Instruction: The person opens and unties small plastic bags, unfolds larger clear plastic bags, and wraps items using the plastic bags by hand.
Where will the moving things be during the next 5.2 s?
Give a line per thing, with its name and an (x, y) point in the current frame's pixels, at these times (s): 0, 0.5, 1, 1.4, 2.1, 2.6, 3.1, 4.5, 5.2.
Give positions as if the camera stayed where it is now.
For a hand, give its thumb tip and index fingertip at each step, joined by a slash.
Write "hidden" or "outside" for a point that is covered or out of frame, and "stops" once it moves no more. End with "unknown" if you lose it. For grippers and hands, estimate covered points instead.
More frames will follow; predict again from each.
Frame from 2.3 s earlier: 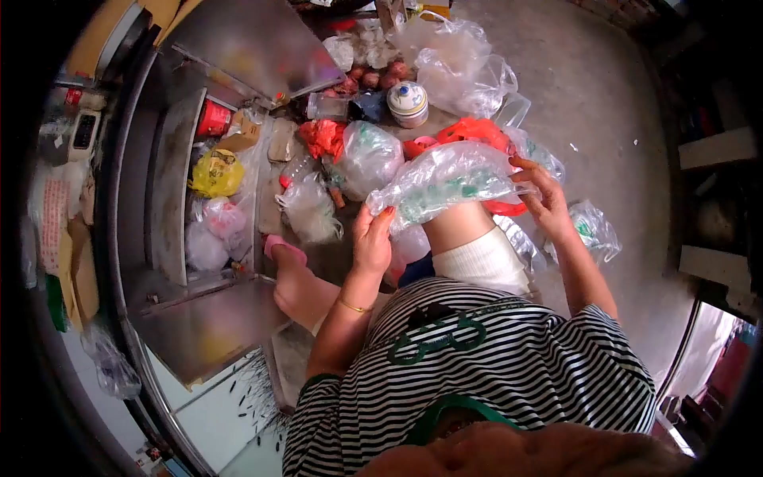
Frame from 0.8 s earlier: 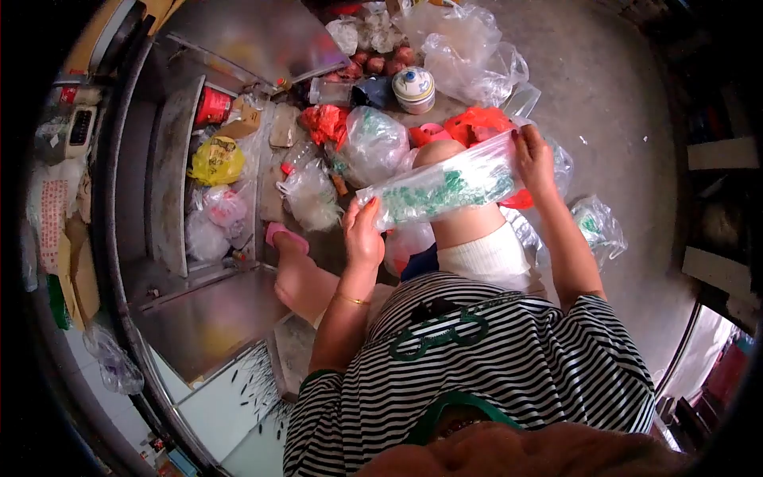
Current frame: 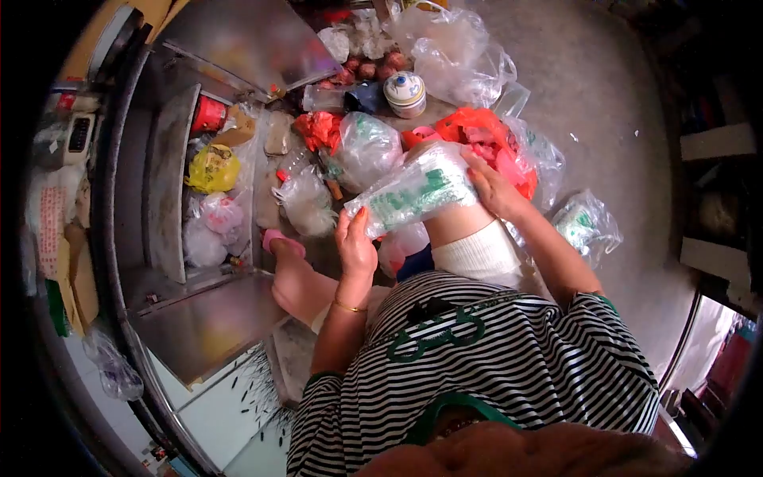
clear plastic bag with green print: (417, 191) (434, 140) (446, 152) (452, 172) (465, 167) (455, 190) (434, 174) (408, 183) (419, 186)
left hand: (359, 208)/(362, 202) (377, 197)/(378, 184) (402, 217)/(399, 203) (385, 229)/(391, 219) (387, 225)/(388, 215) (373, 221)/(374, 211) (376, 215)/(372, 203) (368, 214)/(368, 204) (397, 231)/(396, 214)
right hand: (470, 178)/(467, 157) (443, 226)/(421, 191) (465, 225)/(444, 197) (509, 164)/(481, 127) (508, 180)/(501, 162) (507, 164)/(501, 148) (484, 123)/(466, 97) (455, 145)/(455, 136) (453, 171)/(458, 154)

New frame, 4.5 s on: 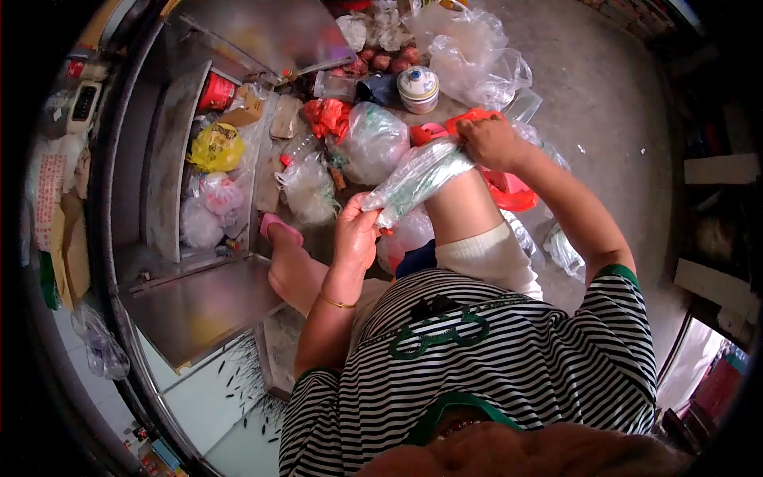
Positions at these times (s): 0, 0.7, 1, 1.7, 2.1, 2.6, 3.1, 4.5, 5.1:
clear plastic bag with green print: (420, 178) (431, 182) (446, 170) (453, 145) (454, 134) (454, 121) (450, 125) (427, 126) (300, 134)
left hand: (377, 205)/(377, 195) (404, 225)/(405, 207) (438, 240)/(444, 220) (458, 237)/(464, 220) (454, 237)/(459, 223) (461, 209)/(468, 177) (462, 190)/(466, 177) (432, 189)/(444, 176) (297, 183)/(303, 170)
right hand: (470, 143)/(470, 135) (467, 169)/(474, 153) (466, 180)/(461, 160) (476, 238)/(463, 198) (479, 203)/(466, 190) (483, 195)/(481, 169) (486, 197)/(476, 168) (452, 181)/(447, 160) (318, 188)/(312, 178)

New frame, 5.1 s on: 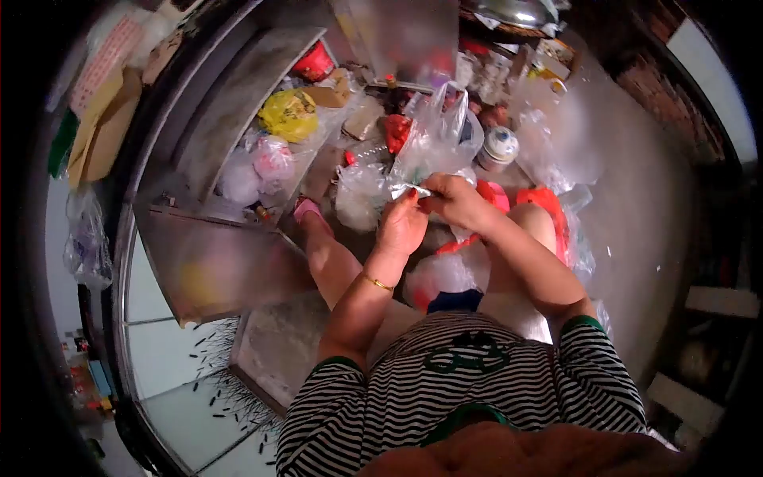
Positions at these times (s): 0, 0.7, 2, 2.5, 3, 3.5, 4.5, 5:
clear plastic bag with green print: (432, 149) (375, 118) (369, 125) (372, 128) (364, 131) (362, 140) (361, 142) (365, 146)
left hand: (409, 192)/(418, 182) (365, 150)/(380, 142) (360, 151)/(368, 143) (362, 151)/(370, 141) (358, 151)/(365, 139) (354, 145)/(360, 132) (350, 145)/(356, 134) (355, 150)/(362, 139)
right hand: (426, 206)/(422, 193) (381, 164)/(374, 143) (375, 160)/(369, 143) (383, 159)/(376, 147) (377, 154)/(370, 141) (392, 125)/(397, 106) (383, 152)/(381, 143) (385, 153)/(386, 147)

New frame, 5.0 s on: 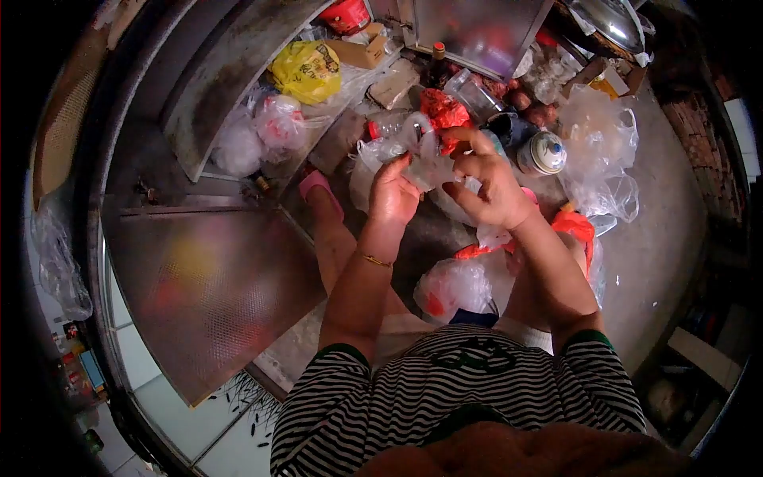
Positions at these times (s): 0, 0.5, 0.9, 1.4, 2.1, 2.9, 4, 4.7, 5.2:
clear plastic bag with green print: (423, 160) (432, 160) (448, 171) (453, 170) (416, 157) (439, 160) (430, 156) (417, 152) (418, 155)
left hand: (404, 155)/(412, 138) (421, 167)/(423, 153) (444, 186)/(457, 162) (451, 182)/(465, 159) (417, 162)/(419, 146) (446, 175)/(453, 159) (437, 174)/(442, 150) (425, 169)/(433, 145) (423, 176)/(433, 145)
right hand: (457, 188)/(460, 178) (471, 143)/(463, 151) (483, 140)/(476, 147) (490, 130)/(479, 125) (449, 168)/(441, 161) (457, 154)/(453, 150) (459, 162)/(454, 155) (447, 171)/(437, 152) (436, 177)/(429, 159)

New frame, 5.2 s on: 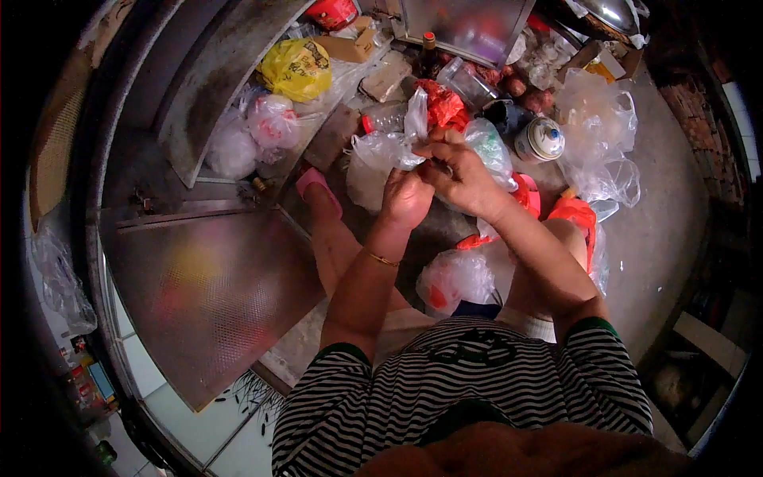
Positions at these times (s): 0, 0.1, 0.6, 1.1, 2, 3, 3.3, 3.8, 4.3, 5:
clear plastic bag with green print: (409, 148) (408, 148) (406, 152) (420, 157) (420, 153) (421, 157) (418, 158) (415, 159) (408, 157) (424, 156)
left hand: (415, 170)/(424, 137) (415, 167)/(423, 135) (410, 154)/(417, 135) (420, 165)/(430, 160) (420, 159)/(423, 143) (429, 171)/(425, 155) (425, 162)/(420, 136) (407, 159)/(418, 146) (400, 157)/(406, 147) (418, 166)/(423, 151)
right hand: (428, 170)/(420, 151) (433, 170)/(421, 153) (458, 151)/(453, 119) (470, 147)/(457, 136) (468, 131)/(446, 112) (432, 174)/(426, 156) (433, 188)/(421, 175) (432, 167)/(432, 170) (438, 170)/(430, 166) (441, 150)/(424, 136)

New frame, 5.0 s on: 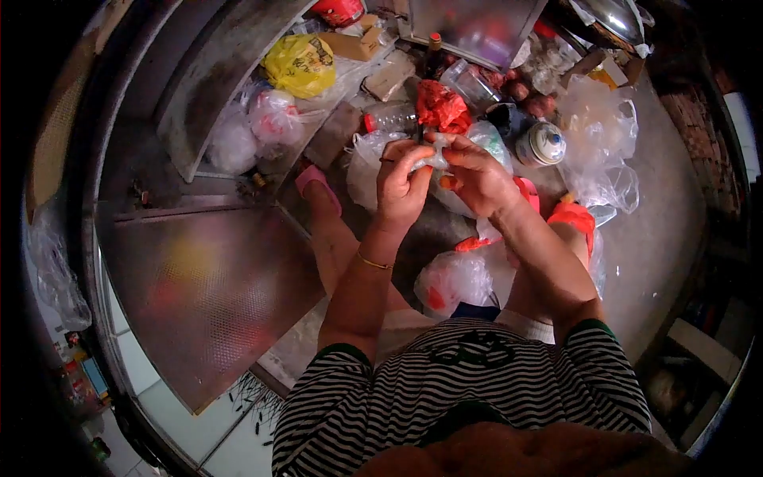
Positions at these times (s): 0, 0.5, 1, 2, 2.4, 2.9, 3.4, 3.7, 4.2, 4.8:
clear plastic bag with green print: (433, 157) (435, 161) (432, 161) (428, 169) (428, 181) (430, 181) (434, 172) (446, 171) (529, 240) (565, 266)
left hand: (426, 166)/(432, 152) (439, 173)/(436, 156) (435, 172)/(427, 154) (431, 173)/(429, 159) (428, 165)/(428, 163) (424, 167)/(425, 155) (433, 172)/(431, 161) (435, 174)/(436, 152) (507, 238)/(513, 210) (518, 236)/(523, 221)
right hand: (450, 152)/(433, 137) (448, 154)/(440, 143) (441, 165)/(433, 155) (443, 184)/(434, 161) (441, 181)/(437, 163) (440, 165)/(438, 160) (449, 161)/(450, 155) (460, 163)/(459, 153) (552, 249)/(548, 237) (575, 271)/(567, 263)

